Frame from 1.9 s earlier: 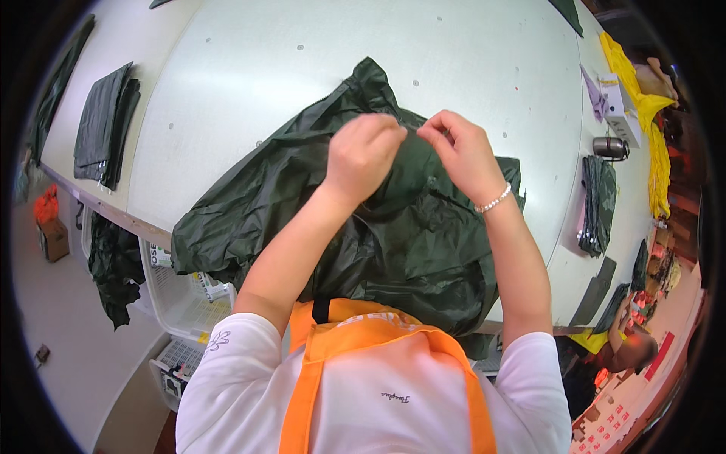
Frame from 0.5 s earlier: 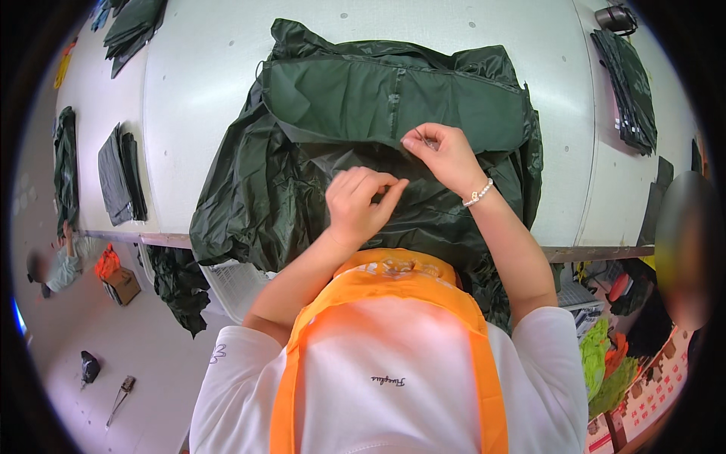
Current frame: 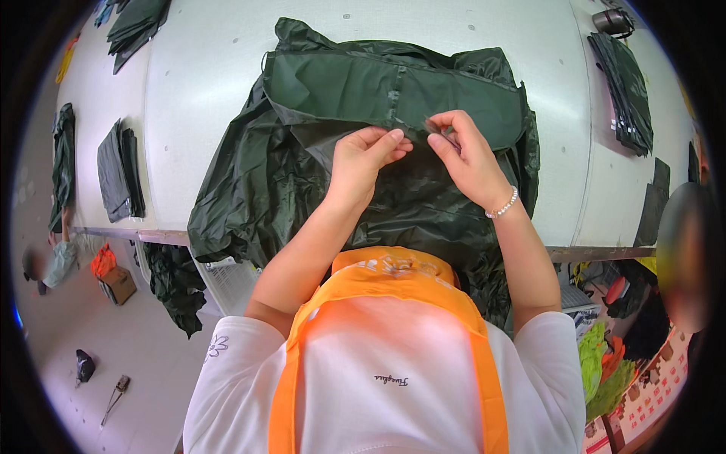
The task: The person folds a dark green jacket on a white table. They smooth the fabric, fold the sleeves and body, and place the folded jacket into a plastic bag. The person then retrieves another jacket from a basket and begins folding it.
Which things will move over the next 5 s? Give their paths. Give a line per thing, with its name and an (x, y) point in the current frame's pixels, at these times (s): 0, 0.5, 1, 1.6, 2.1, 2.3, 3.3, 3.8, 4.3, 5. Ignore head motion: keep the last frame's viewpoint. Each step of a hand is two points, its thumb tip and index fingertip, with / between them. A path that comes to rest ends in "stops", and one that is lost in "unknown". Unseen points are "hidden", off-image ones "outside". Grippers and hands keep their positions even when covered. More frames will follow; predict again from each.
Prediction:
dark green jacket: (380, 170) (383, 177) (382, 179) (391, 157) (382, 158) (380, 157) (384, 159) (382, 168) stops
pink thread snips: (440, 133) (426, 134) (426, 133) (571, 151) (576, 180) stops
left hand: (396, 133)/(399, 139) (403, 135)/(408, 138) (407, 140)/(409, 143) (380, 124)/(385, 125) (310, 115)/(295, 101) (312, 102)/(294, 107) (398, 137)/(413, 119) (411, 127)/(408, 116) (385, 144)/(385, 140) (387, 133)/(390, 118)
right hand: (430, 140)/(434, 126) (422, 139)/(424, 127) (421, 138)/(420, 131) (578, 133)/(568, 135) (542, 147)/(548, 135) (407, 189)/(399, 164) (407, 171)/(404, 148) (410, 145)/(423, 153) (394, 159)/(402, 149) (396, 118)/(400, 117)

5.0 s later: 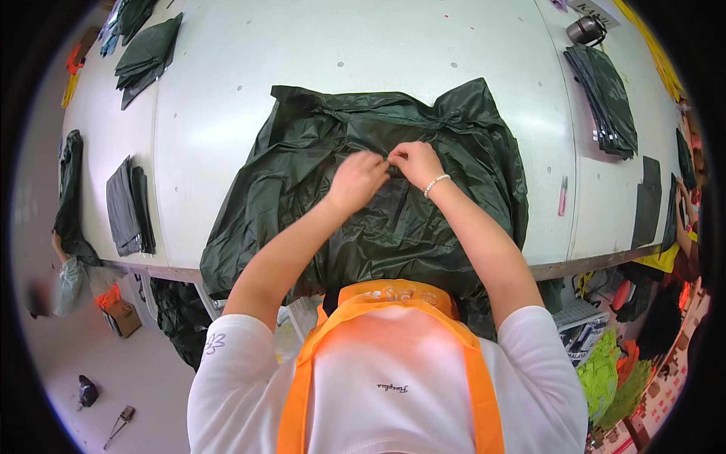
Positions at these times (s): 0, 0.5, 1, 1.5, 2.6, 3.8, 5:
dark green jacket: (380, 207) (378, 206) (369, 200) (370, 195) (378, 193) (385, 191) (397, 186)
left hand: (382, 175)/(383, 161) (378, 179)/(386, 163) (379, 145)/(378, 136) (372, 114)/(370, 105) (381, 107)/(371, 97) (405, 134)/(412, 101) (398, 93)/(391, 95)
right hand: (389, 160)/(393, 158) (415, 108)/(410, 107) (397, 156)/(393, 145) (394, 141)/(394, 124) (397, 134)/(394, 124) (422, 105)/(423, 101) (464, 110)/(466, 108)

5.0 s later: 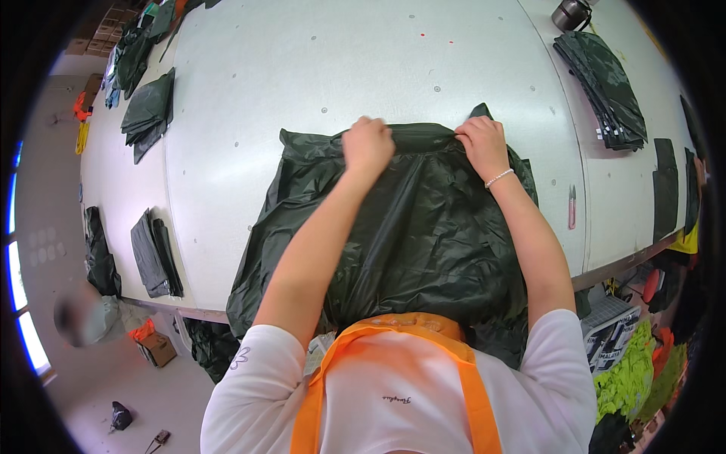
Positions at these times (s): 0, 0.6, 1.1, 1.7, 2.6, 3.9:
dark green jacket: (397, 225) (389, 227) (362, 249) (340, 284) (331, 291) (328, 291)
pink thread snips: (572, 208) (573, 193) (513, 197) (272, 226) (250, 251) (254, 251)
left hand: (387, 130)/(382, 132) (294, 161)/(273, 159) (265, 185)/(271, 180) (289, 216)/(288, 205) (280, 213)/(282, 203) (271, 216)/(276, 207)
right hand: (457, 136)/(458, 134) (565, 190)/(577, 183) (472, 166)/(479, 156) (294, 191)/(304, 182) (288, 212)/(291, 196) (289, 217)/(290, 202)

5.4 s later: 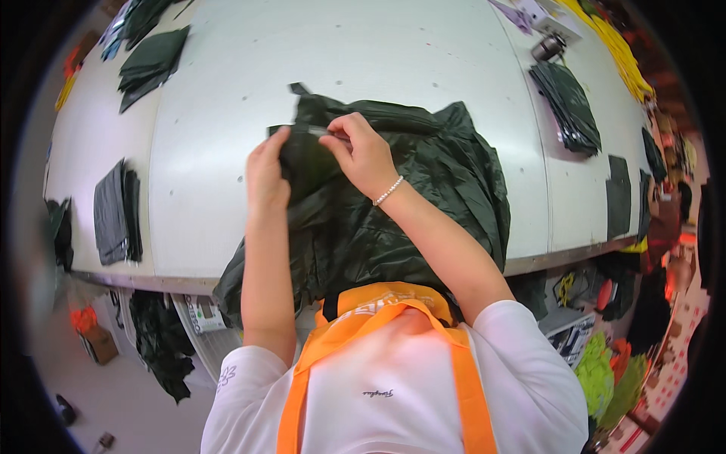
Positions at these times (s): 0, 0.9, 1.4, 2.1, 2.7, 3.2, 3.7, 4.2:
dark green jacket: (374, 204) (386, 195) (431, 323) (508, 423) (445, 273) (363, 131) (353, 151) (348, 150)
pink thread snips: (329, 134) (558, 194) stops
left hand: (281, 130)/(285, 130) (459, 180)/(440, 181) (522, 404)/(499, 394) outside unknown
right hand: (326, 140)/(340, 130) (476, 205)/(478, 198) (447, 234)/(444, 221) unknown

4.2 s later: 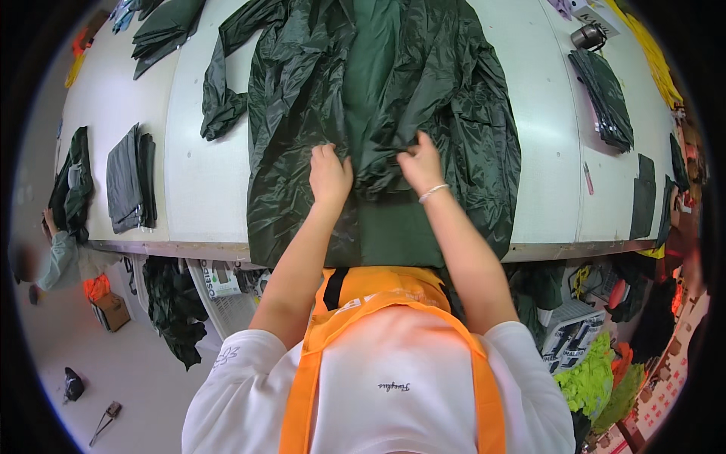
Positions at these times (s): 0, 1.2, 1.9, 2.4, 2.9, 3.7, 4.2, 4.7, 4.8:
dark green jacket: (380, 113) (380, 133) (401, 136) (404, 135) (405, 138) (396, 160) (398, 162) (401, 147) (400, 140)
left hand: (348, 160)/(332, 146) (373, 211)/(395, 223) (361, 189)/(369, 188) (410, 190)/(416, 191) (414, 194)/(419, 195) (408, 212)/(409, 214) (407, 212)/(407, 214) (407, 224)/(401, 233) (402, 229)/(402, 234)
right hand: (398, 153)/(411, 132) (346, 173)/(359, 174) (481, 173)/(483, 189) (436, 196)/(438, 205) (417, 228)/(425, 230) (418, 220)/(415, 220) (417, 222)/(415, 223) (414, 222)/(415, 224) (412, 232)/(416, 230)

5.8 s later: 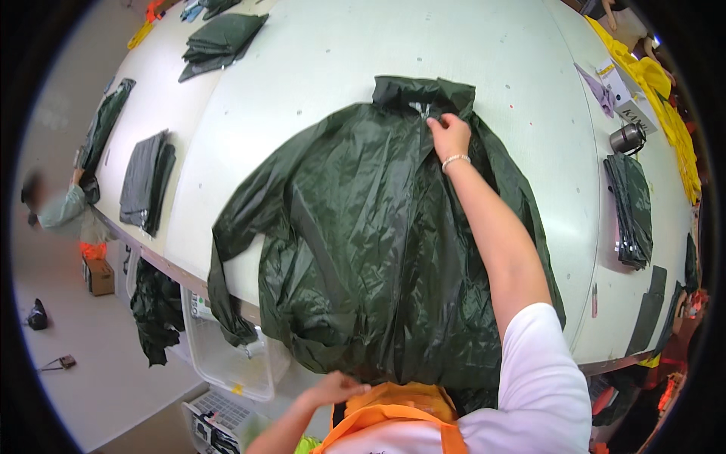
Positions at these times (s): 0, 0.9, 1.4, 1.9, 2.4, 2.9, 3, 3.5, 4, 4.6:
dark green jacket: (397, 238) (396, 194) (395, 199) (394, 216) (390, 222) (384, 231) (386, 236) (411, 212) (420, 214) (416, 227)
left hand: (367, 394)/(357, 392) (402, 124)/(399, 138) (406, 122)/(401, 136) (400, 186)/(381, 197) (405, 194)/(392, 204) (310, 280)/(299, 246) (303, 273)/(291, 240) (364, 179)/(363, 153) (430, 196)/(422, 208) (417, 236)/(406, 228)
right hand: (429, 118)/(438, 120) (409, 128)/(411, 130) (408, 129)/(409, 126) (406, 206)/(410, 200) (398, 205)/(406, 206) (457, 302)/(488, 282) (472, 314)/(503, 299) (452, 214)/(474, 200) (433, 208)/(435, 207) (420, 237)/(432, 239)

